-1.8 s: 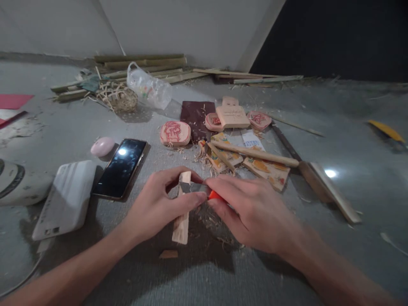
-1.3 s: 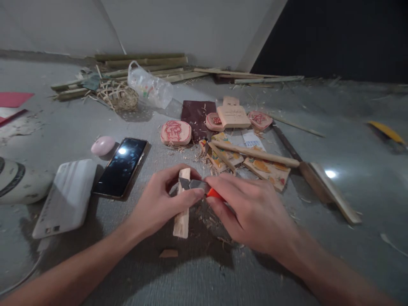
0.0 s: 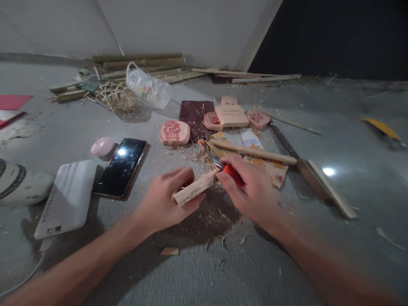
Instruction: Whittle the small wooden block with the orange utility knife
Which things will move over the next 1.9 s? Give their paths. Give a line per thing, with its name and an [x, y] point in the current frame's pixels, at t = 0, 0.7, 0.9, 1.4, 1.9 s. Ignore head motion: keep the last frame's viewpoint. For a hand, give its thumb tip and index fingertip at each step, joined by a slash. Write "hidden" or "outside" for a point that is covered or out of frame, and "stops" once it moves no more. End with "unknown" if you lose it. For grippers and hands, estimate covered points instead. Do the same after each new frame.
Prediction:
small pale wooden block: [195, 188] [190, 175] [191, 175] [192, 170] [191, 176]
orange utility knife: [229, 172] [212, 192] [213, 190] [214, 183] [222, 171]
left hand: [200, 192]/[190, 194] [188, 187]/[182, 188] [189, 187]/[183, 188] [190, 181]/[183, 186] [191, 181]/[187, 187]
right hand: [218, 172]/[216, 169] [201, 197]/[210, 198] [201, 193]/[214, 195] [200, 188]/[215, 187] [209, 173]/[222, 178]

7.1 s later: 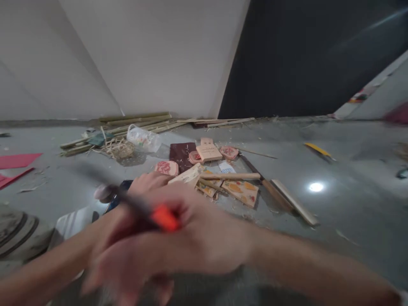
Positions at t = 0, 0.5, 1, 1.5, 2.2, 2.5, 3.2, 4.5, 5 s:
small pale wooden block: [188, 176] [167, 187] [172, 198] [172, 178] [197, 167] [184, 177] [172, 198] [170, 198] [174, 199]
orange utility knife: hidden [219, 185] [205, 203] [210, 197] [221, 183] [216, 188] [199, 201] [197, 208] [193, 216]
left hand: [190, 188]/[178, 196] [170, 193]/[162, 207] [171, 203]/[166, 211] [174, 184]/[173, 187] [201, 177]/[197, 164] [191, 187]/[187, 171] [183, 207]/[177, 181] [185, 208]/[176, 182] [193, 220]/[183, 184]

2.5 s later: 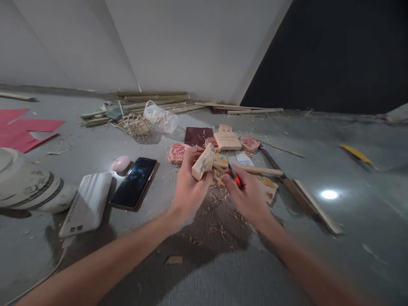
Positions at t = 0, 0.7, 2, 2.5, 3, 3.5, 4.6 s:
small pale wooden block: [203, 162] [186, 181] [185, 181] [189, 184] [191, 183] stops
orange utility knife: [236, 178] [214, 190] [212, 196] [207, 203] [206, 201] [208, 196] [205, 206]
left hand: [209, 173]/[207, 156] [197, 193]/[193, 166] [200, 194]/[192, 166] [208, 207]/[199, 169] [205, 205]/[200, 166] [203, 195]/[201, 167] [206, 209]/[201, 165]
right hand: [221, 175]/[226, 185] [212, 194]/[207, 186] [207, 198]/[204, 191] [204, 209]/[199, 201] [203, 204]/[198, 198] [206, 199]/[201, 192] [202, 210]/[196, 204]

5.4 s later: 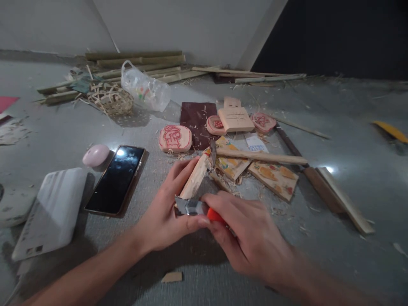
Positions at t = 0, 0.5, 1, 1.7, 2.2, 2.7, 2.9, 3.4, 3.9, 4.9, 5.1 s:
small pale wooden block: [193, 183] [189, 186] [190, 187] [191, 188] [187, 187] [187, 189] [188, 188] [188, 190] [188, 188] stops
orange utility knife: [213, 214] [211, 212] [215, 207] [215, 208] [213, 210] [214, 206] [215, 206] [211, 215] [217, 201] [215, 204] [212, 213]
left hand: [213, 227]/[207, 159] [213, 218]/[210, 162] [214, 205]/[214, 168] [219, 211]/[213, 166] [215, 208]/[209, 163] [215, 204]/[212, 171] [215, 202]/[215, 171] [215, 220]/[206, 162] [209, 200]/[209, 163] [206, 201]/[203, 161] [212, 220]/[202, 159]
right hand: [208, 221]/[201, 212] [207, 218]/[200, 208] [210, 212]/[203, 201] [210, 216]/[201, 203] [208, 217]/[200, 206] [210, 213]/[202, 202] [212, 213]/[204, 203] [206, 222]/[198, 209] [214, 207]/[206, 199] [213, 211]/[204, 198] [206, 223]/[197, 207]

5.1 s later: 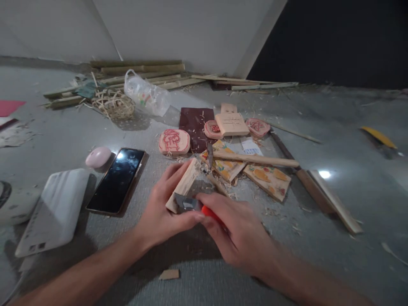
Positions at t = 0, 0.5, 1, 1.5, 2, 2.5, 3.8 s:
orange utility knife: [207, 211] [207, 212] [210, 202] [207, 211] [210, 209] [208, 211] [209, 212]
left hand: [207, 216]/[198, 161] [208, 215]/[200, 160] [205, 202]/[200, 160] [209, 214]/[204, 161] [208, 205]/[204, 165] [207, 211]/[201, 159] [208, 212]/[205, 165]
right hand: [202, 219]/[193, 205] [201, 221]/[193, 207] [205, 211]/[197, 197] [202, 220]/[194, 208] [206, 213]/[199, 200] [204, 217]/[195, 204] [205, 219]/[195, 206]

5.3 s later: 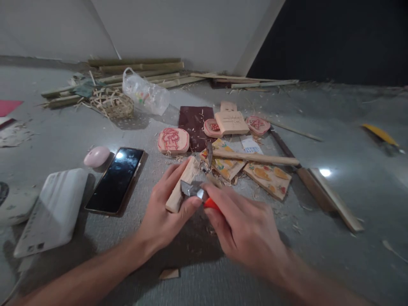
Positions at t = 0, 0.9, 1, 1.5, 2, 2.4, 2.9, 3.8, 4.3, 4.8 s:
small pale wooden block: [182, 184] [185, 186] [185, 187] [185, 187] [184, 186] [182, 187] [178, 204] [181, 235] [181, 236] [178, 239]
orange utility knife: [210, 202] [210, 205] [209, 208] [208, 205] [210, 202] [211, 201] [211, 202] [210, 208] [211, 215] [211, 215]
left hand: [203, 198]/[197, 158] [205, 203]/[200, 158] [205, 206]/[200, 158] [203, 206]/[198, 159] [205, 201]/[198, 160] [201, 203]/[196, 158] [187, 198]/[197, 180] [200, 207]/[197, 208] [200, 220]/[193, 212] [199, 214]/[181, 216]
right hand: [209, 208]/[202, 190] [205, 211]/[198, 196] [203, 214]/[196, 201] [204, 211]/[198, 201] [206, 208]/[199, 195] [209, 205]/[201, 194] [208, 205]/[201, 194] [206, 213]/[201, 205] [206, 220]/[200, 209] [207, 219]/[202, 208]

